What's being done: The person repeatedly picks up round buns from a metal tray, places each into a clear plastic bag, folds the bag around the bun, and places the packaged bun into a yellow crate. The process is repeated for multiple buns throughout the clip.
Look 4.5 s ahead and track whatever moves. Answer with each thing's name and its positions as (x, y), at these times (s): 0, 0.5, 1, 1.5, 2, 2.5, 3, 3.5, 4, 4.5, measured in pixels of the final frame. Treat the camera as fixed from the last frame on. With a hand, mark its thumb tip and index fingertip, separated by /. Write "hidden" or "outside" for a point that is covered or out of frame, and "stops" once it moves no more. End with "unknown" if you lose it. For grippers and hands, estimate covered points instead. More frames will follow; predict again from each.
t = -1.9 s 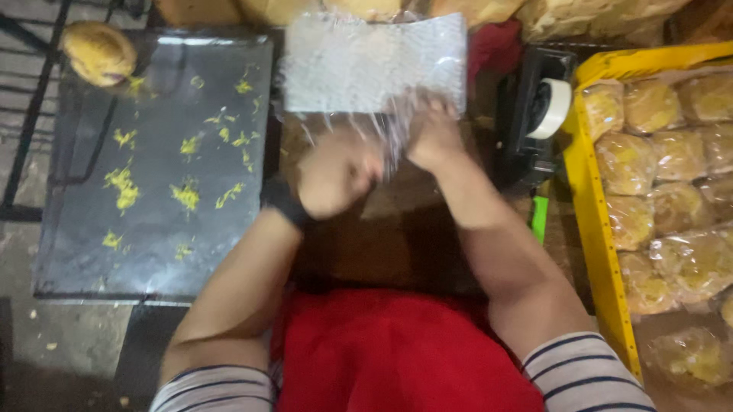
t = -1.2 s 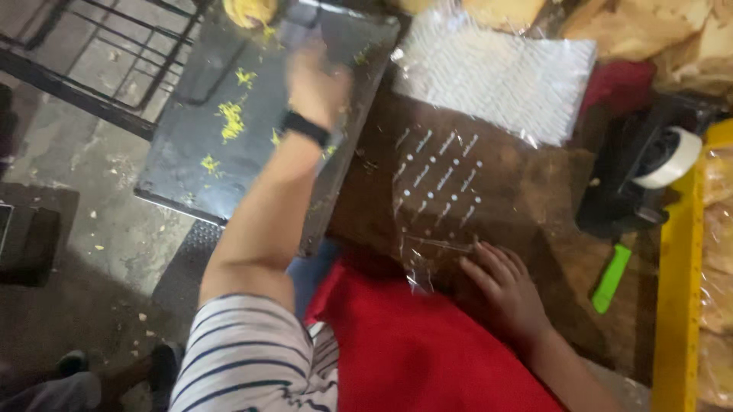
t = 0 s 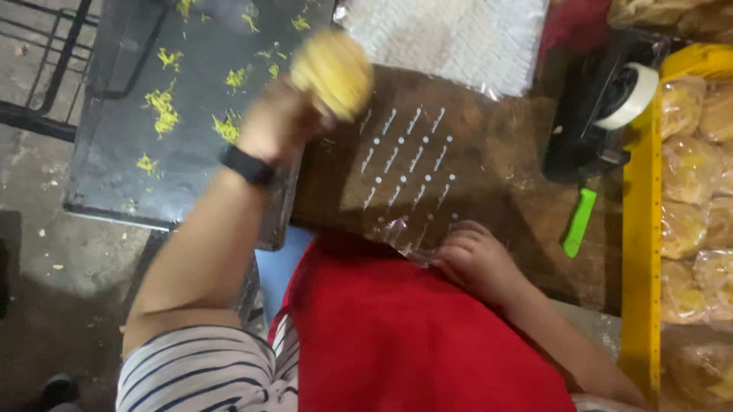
round yellow bun: (332, 74) (414, 185) (407, 191) (410, 191) (409, 189) (409, 191) (412, 190) (408, 199) (414, 188) (430, 181)
clear printed plastic wrapper: (407, 177) (403, 166) (399, 167) (405, 171) (405, 174) (405, 176) (407, 175) (409, 196) (417, 186) (431, 178)
left hand: (309, 90)/(315, 90) (386, 208)/(398, 195) (388, 182)/(382, 184) (381, 183)/(369, 160) (416, 235)/(427, 192) (415, 234)/(426, 192) (419, 234)/(418, 192) (399, 189)/(402, 169) (394, 218)/(405, 197) (417, 215)/(428, 195)
right hand: (438, 264)/(441, 258) (434, 189)/(440, 187) (425, 181)/(433, 174) (429, 171)/(437, 172) (427, 167)/(436, 162) (419, 143)/(417, 131) (417, 151)/(410, 134) (400, 226)/(404, 212) (441, 207)/(438, 172) (623, 132)/(609, 130)

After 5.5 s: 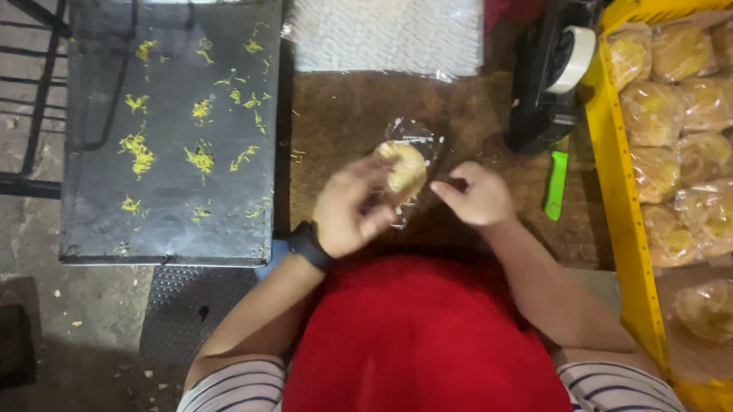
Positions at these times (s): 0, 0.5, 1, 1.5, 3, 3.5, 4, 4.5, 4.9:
round yellow bun: (400, 168) (399, 187) (395, 190) (398, 196) (406, 194) (395, 188) (393, 189) (397, 181) (396, 190)
clear printed plastic wrapper: (405, 166) (399, 184) (395, 192) (397, 202) (409, 194) (397, 189) (399, 189) (396, 176) (396, 190)
left hand: (392, 205)/(385, 169) (389, 215)/(386, 185) (392, 199)/(375, 171) (392, 201)/(401, 185) (404, 223)/(410, 207) (398, 212)/(373, 192) (390, 211)/(377, 159) (397, 203)/(369, 181) (392, 207)/(389, 195)
right hand: (434, 183)/(449, 177) (414, 209)/(417, 185) (410, 197)/(415, 163) (414, 194)/(410, 191) (422, 205)/(441, 210) (401, 218)/(411, 167) (425, 210)/(420, 169) (415, 205)/(420, 178) (410, 201)/(404, 186)

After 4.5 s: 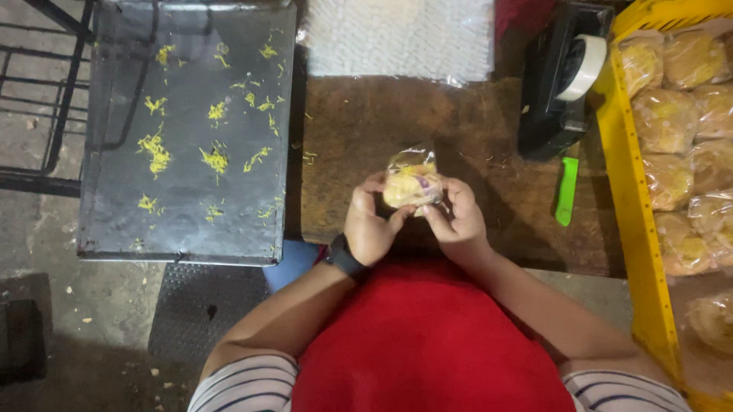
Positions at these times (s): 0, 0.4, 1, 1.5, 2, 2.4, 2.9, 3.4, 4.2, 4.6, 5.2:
round yellow bun: (412, 185) (413, 194) (416, 197) (434, 193) (435, 191) (457, 196) (630, 288) outside outside outside hidden
clear printed plastic wrapper: (412, 181) (413, 194) (417, 197) (435, 193) (436, 191) (458, 197) (630, 288) outside outside outside hidden
plastic-wrapped bun: (715, 224) (715, 224) (715, 224) (715, 224) (715, 224) (715, 224) (715, 224) (715, 224) (724, 228) outside outside
left hand: (410, 208)/(384, 185) (406, 212)/(403, 199) (407, 218)/(417, 196) (422, 221)/(432, 200) (426, 222)/(436, 204) (440, 224)/(437, 204) (416, 226)/(420, 199) (410, 226)/(413, 209) stops
right hand: (428, 209)/(434, 184) (424, 206)/(418, 190) (442, 189)/(435, 189) (597, 98)/(588, 102) (480, 179)/(478, 191) (454, 217)/(480, 195) (586, 281)/(577, 248) outside (697, 246)/outside outside outside

